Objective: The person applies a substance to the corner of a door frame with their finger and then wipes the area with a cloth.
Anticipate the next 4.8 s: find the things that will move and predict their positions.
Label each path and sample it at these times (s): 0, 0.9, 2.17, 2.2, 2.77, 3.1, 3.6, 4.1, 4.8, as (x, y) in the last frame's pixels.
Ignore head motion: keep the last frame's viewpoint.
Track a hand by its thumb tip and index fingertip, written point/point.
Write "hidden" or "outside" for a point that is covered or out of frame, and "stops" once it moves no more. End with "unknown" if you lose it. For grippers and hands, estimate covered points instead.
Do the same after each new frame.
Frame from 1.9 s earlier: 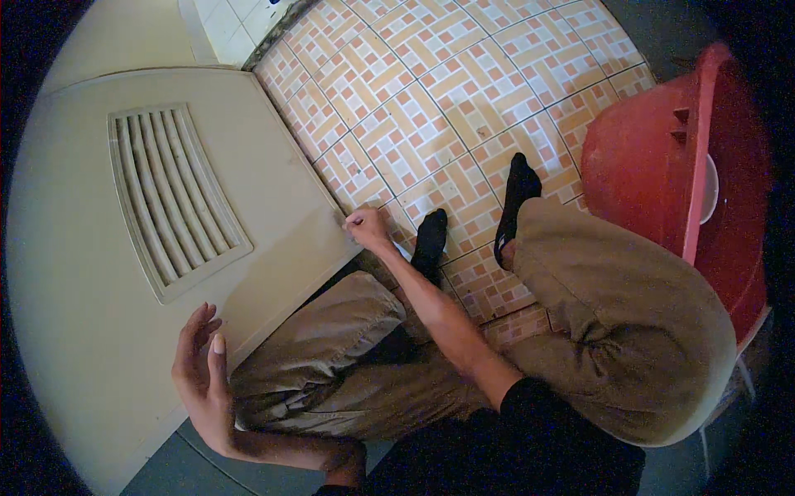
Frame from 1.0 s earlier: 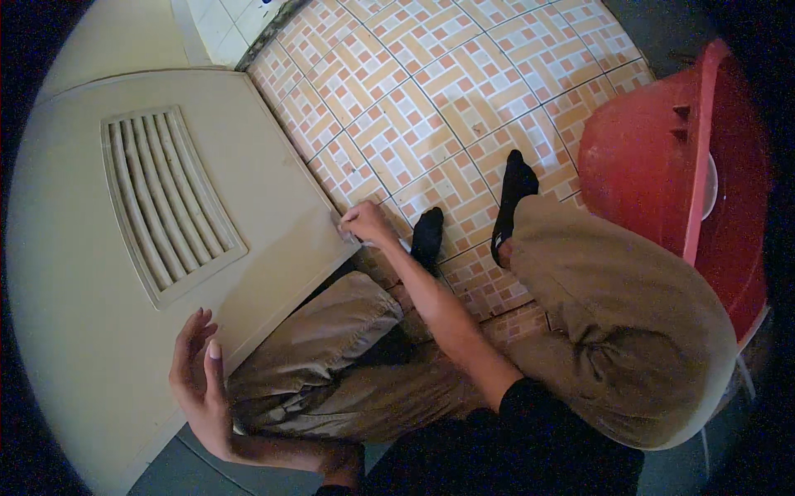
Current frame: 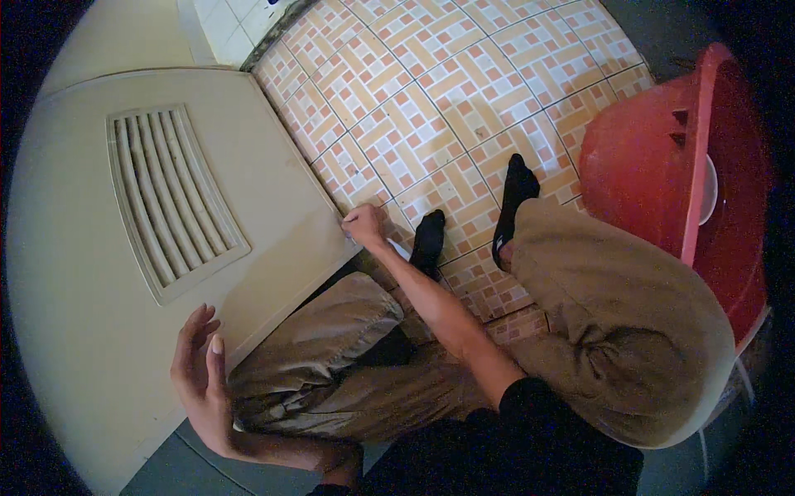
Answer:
small grey sandpaper piece: (344, 227) (383, 148) (370, 277) (364, 275) (343, 262) (376, 260) hidden hidden hidden
left hand: (214, 338)/(204, 311) (226, 339)/(208, 313) (246, 349)/(220, 316) (244, 348)/(218, 315) (239, 348)/(217, 314) (233, 359)/(207, 324) (235, 366)/(209, 329) (239, 362)/(211, 325) (207, 328)/(186, 295)
right hand: (339, 229)/(342, 226) (379, 150)/(378, 144) (372, 285)/(369, 265) (368, 286)/(365, 265) (339, 275)/(337, 259) (383, 271)/(378, 261) (393, 259)/(384, 245) (439, 246)/(439, 240) (443, 246)/(438, 238)

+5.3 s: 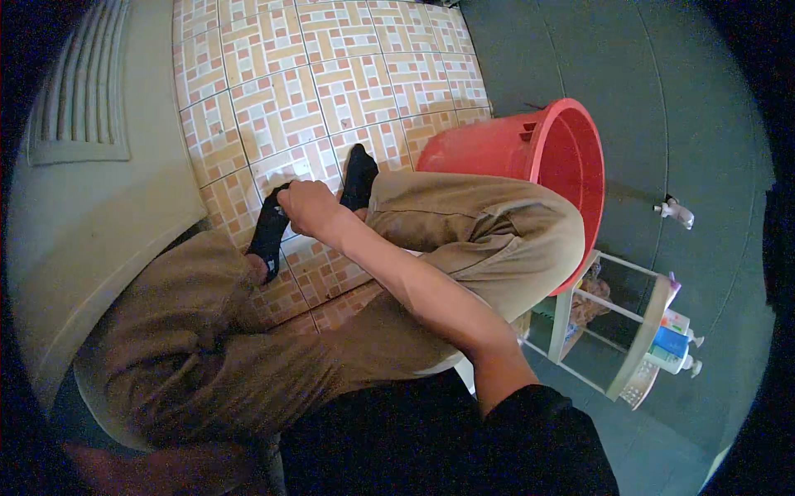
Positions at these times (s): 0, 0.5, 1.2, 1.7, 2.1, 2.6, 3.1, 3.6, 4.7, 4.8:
small grey sandpaper piece: hidden (282, 180) (241, 178) (216, 177) (206, 182) (195, 191) (195, 190) (218, 176) (212, 206) (210, 207)
left hand: (84, 196)/(76, 137) (67, 203)/(65, 135) unknown
right hand: (294, 215)/(290, 206) (294, 211)/(292, 205) (294, 207)/(295, 201) (233, 172)/(238, 168) (206, 184)/(210, 180) (201, 195)/(203, 188) (200, 194)/(199, 186) (224, 179)/(224, 172) (213, 210)/(218, 201) (213, 212)/(218, 202)

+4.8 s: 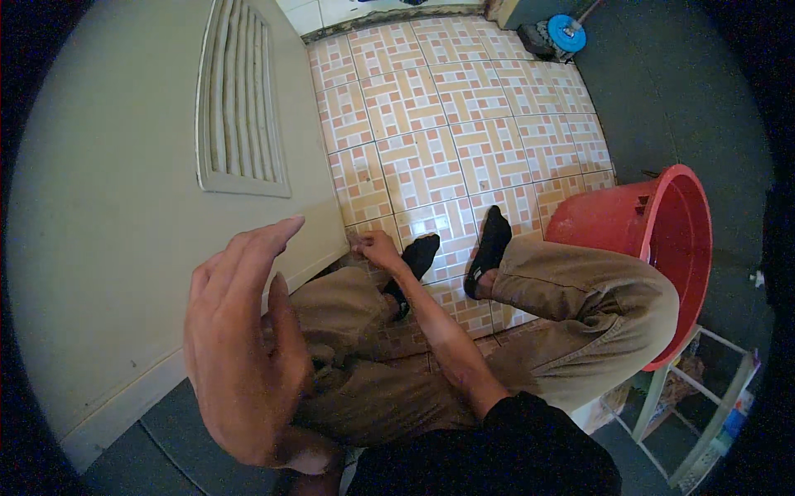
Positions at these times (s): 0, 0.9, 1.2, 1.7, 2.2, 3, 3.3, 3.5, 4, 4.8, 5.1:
small grey sandpaper piece: (353, 242) (359, 230) (349, 237) (354, 246) (350, 247) (350, 253) (341, 254) (348, 253) (337, 254) (342, 248) (339, 241)
right hand: (355, 247)/(361, 238) (359, 229)/(365, 226) (345, 240)/(350, 234) (355, 254)/(354, 244) (351, 254)/(353, 245) (346, 262)/(350, 257) (342, 269)/(343, 262) (347, 267)/(347, 258) (339, 269)/(341, 258) (343, 266)/(347, 255) (348, 257)/(350, 248)

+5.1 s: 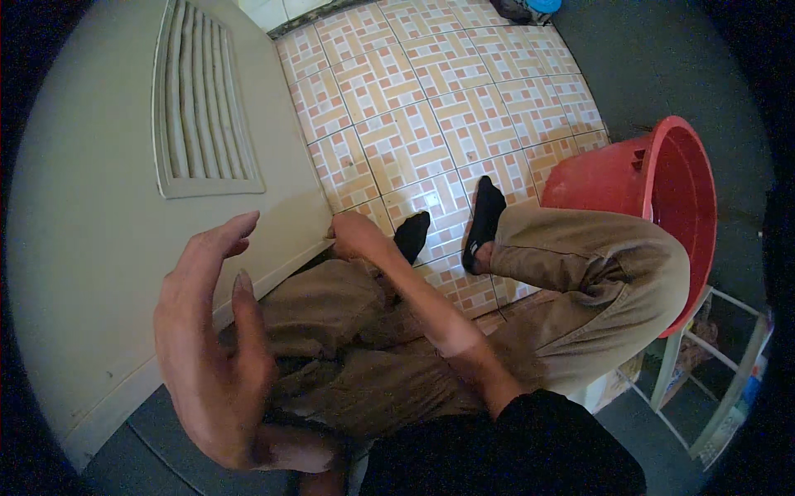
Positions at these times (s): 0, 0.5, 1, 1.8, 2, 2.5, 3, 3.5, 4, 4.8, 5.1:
small grey sandpaper piece: (330, 231) (333, 226) (334, 233) (334, 227) (342, 214) (344, 216) (337, 218) (343, 223) (348, 223) (340, 234) (341, 233)
left hand: (240, 292)/(247, 219) (240, 289)/(246, 218) (243, 292)/(251, 218) (246, 294)/(255, 217) (246, 298)/(253, 220) (246, 297)/(250, 224) (247, 286)/(245, 238) (249, 298)/(250, 236) (258, 296)/(254, 224) (248, 298)/(249, 237) (249, 292)/(248, 228)
right hand: (341, 245)/(343, 236) (341, 231)/(337, 226) (345, 236)/(338, 232) (345, 229)/(338, 225) (351, 216)/(348, 210) (351, 218)/(352, 212) (346, 221)/(347, 215) (339, 235)/(340, 230) (347, 234)/(342, 226) (343, 245)/(339, 238) (338, 239)/(336, 231)

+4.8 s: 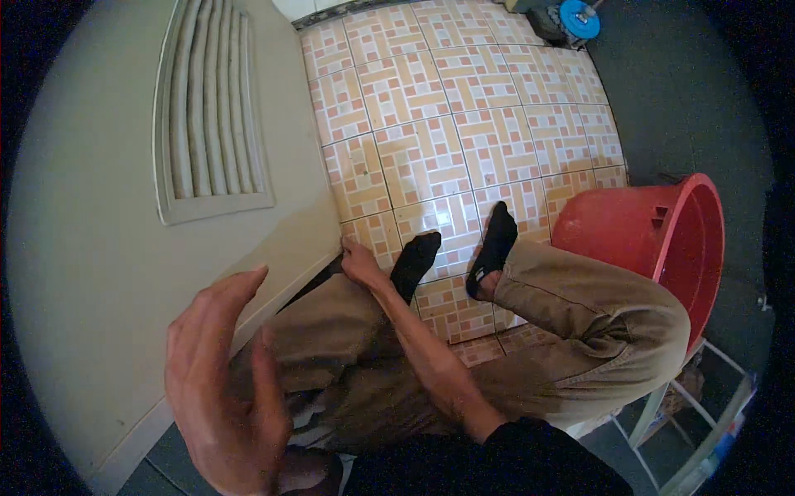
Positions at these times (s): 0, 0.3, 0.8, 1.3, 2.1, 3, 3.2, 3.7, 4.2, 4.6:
small grey sandpaper piece: (345, 239) (346, 238) (346, 236) (341, 246) (341, 225) (332, 192) (332, 217) (334, 221) (328, 193) (336, 181)
left hand: (254, 341)/(257, 280) (255, 337)/(257, 274) (261, 332)/(258, 276) (269, 320)/(248, 273) (281, 307)/(242, 265) (265, 317)/(250, 274) (253, 323)/(239, 283) (254, 318)/(245, 282) (243, 342)/(244, 279) (248, 327)/(245, 277)
right hand: (347, 251)/(343, 243) (343, 244)/(341, 236) (343, 251)/(342, 244) (338, 261)/(341, 248) (335, 243)/(337, 229) (328, 218)/(331, 203) (333, 234)/(331, 224) (337, 237)/(332, 214) (330, 217)/(329, 199) (336, 203)/(332, 181)

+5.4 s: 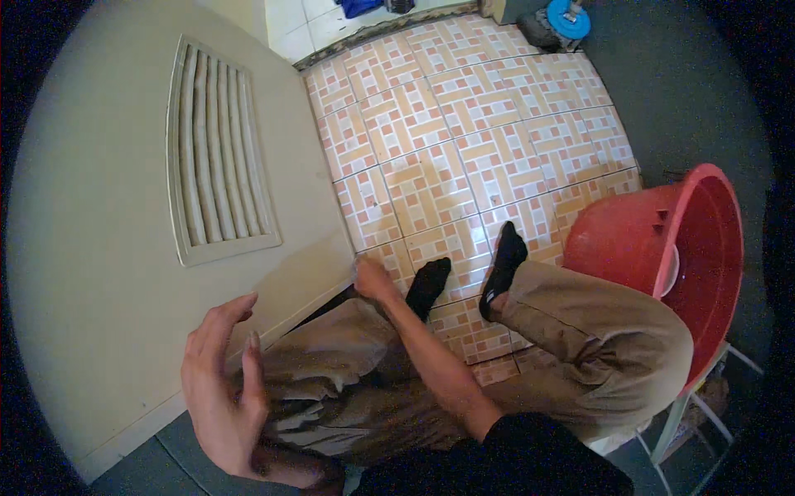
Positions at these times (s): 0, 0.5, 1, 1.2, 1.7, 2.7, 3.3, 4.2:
small grey sandpaper piece: (360, 258) (389, 236) (367, 264) (361, 269) (349, 282) (364, 272) (358, 271) (333, 283)
left hand: (250, 348)/(247, 303) (249, 338)/(243, 298) (262, 329)/(252, 292) (263, 328)/(246, 293) (279, 326)/(254, 291) (285, 320)/(260, 286) (280, 320)/(256, 286) (280, 322)/(254, 288)
right hand: (359, 273)/(359, 266) (385, 253)/(384, 242) (364, 271)/(361, 260) (359, 271)/(357, 262) (346, 279)/(353, 280) (366, 275)/(365, 275) (359, 283)/(359, 281) (335, 295)/(341, 291)

